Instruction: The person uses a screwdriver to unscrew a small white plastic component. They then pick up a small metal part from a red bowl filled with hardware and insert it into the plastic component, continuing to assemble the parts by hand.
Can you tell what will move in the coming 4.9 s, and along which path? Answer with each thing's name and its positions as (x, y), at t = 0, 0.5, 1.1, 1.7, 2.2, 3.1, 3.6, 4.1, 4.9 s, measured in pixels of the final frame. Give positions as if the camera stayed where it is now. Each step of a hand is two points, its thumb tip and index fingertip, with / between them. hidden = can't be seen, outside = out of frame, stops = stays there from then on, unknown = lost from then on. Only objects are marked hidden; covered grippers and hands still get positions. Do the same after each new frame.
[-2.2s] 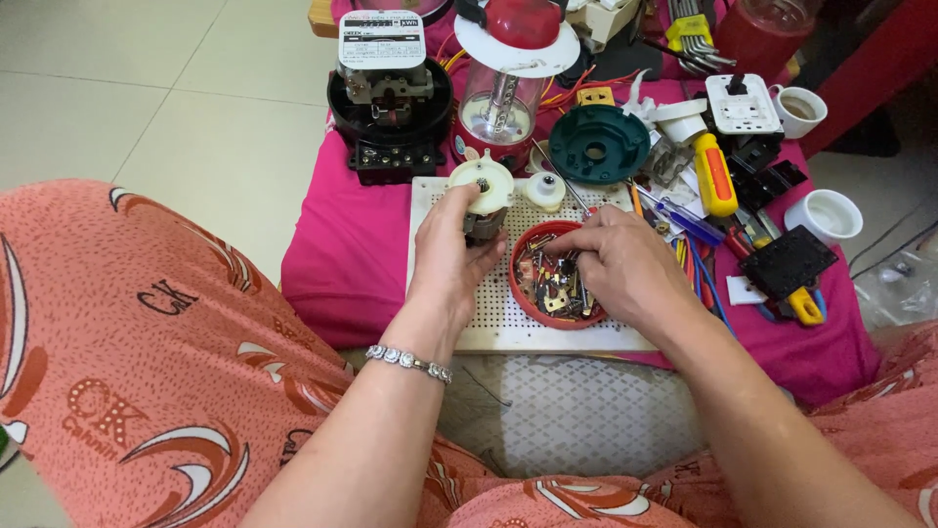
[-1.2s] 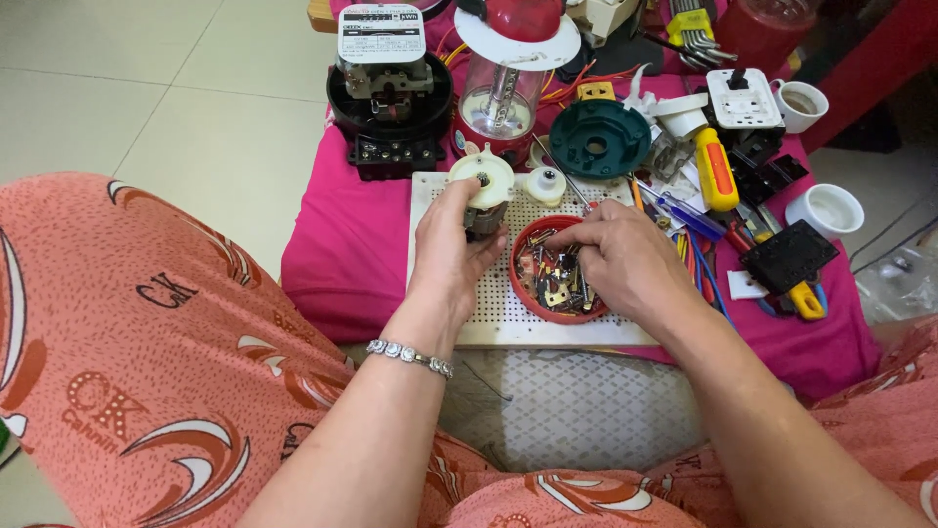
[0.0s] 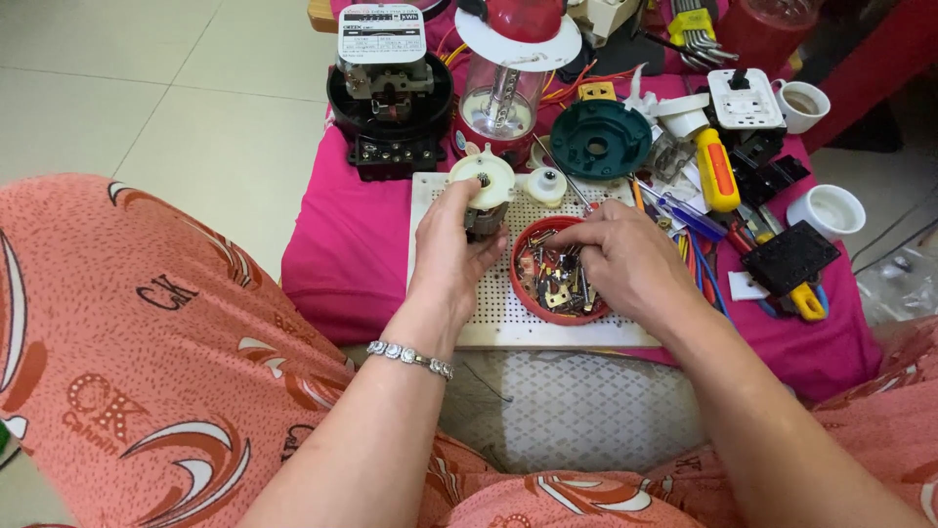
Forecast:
right hand: (596, 244)/(557, 244) (617, 239)/(577, 238) (612, 240)/(569, 239) (612, 235)/(572, 236) (611, 239)/(572, 240) (597, 239)/(559, 237) (590, 243)/(545, 244) (591, 242)/(548, 242) (625, 230)/(586, 237)

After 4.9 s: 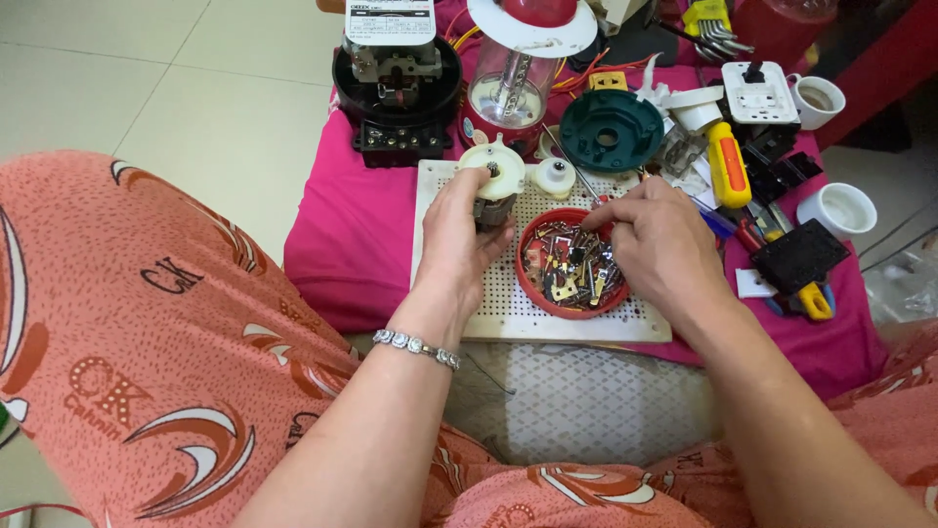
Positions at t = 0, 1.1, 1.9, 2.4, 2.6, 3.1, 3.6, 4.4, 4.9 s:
right hand: (631, 226)/(592, 232) (638, 221)/(597, 230) (643, 217)/(597, 224) (647, 224)/(605, 238) (643, 227)/(597, 228) (653, 224)/(603, 228) (657, 223)/(606, 228) (648, 232)/(604, 239) (651, 232)/(602, 243)

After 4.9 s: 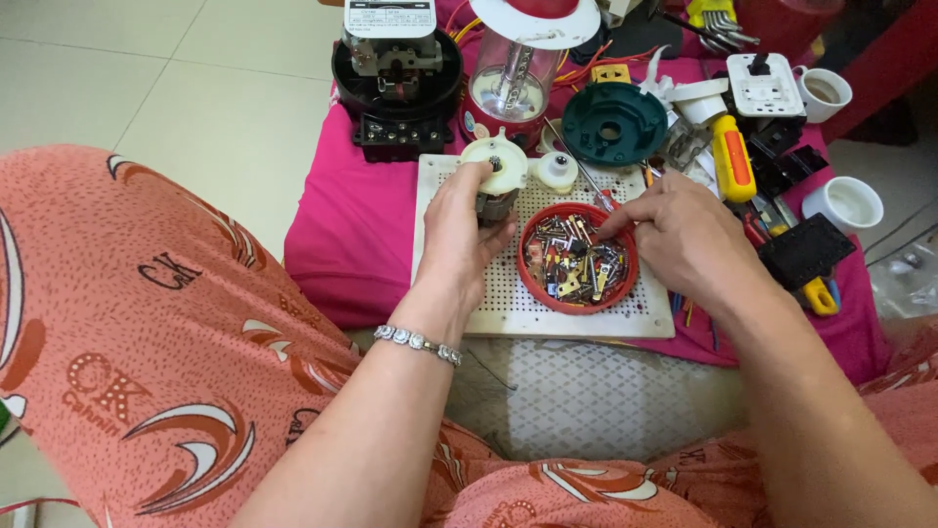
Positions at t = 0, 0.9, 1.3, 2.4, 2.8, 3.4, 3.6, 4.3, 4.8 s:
right hand: (654, 228)/(604, 238) (669, 238)/(620, 248) (657, 227)/(616, 222) (581, 239)/(563, 236) (567, 240)/(556, 238) (546, 246)/(539, 244) (562, 248)/(563, 244) (569, 252)/(543, 264) (570, 264)/(545, 283)

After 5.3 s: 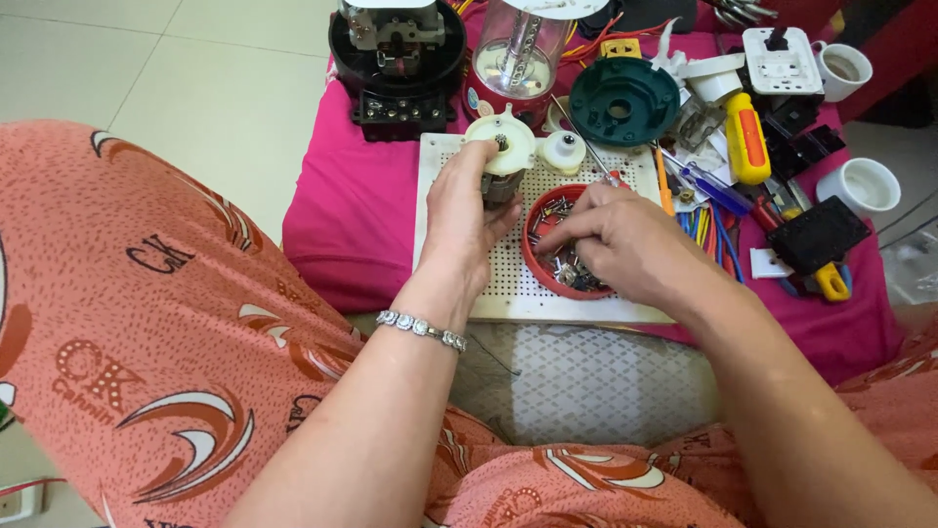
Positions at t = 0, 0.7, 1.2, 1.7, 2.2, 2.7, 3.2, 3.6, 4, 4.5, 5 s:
right hand: (594, 244)/(550, 258) (611, 232)/(570, 246) (616, 225)/(569, 231) (625, 215)/(584, 222) (619, 211)/(586, 214) (658, 211)/(659, 193) (635, 212)/(627, 184) (621, 203)/(606, 196) (615, 201)/(596, 196) (609, 212)/(580, 209) (602, 208)/(580, 207)

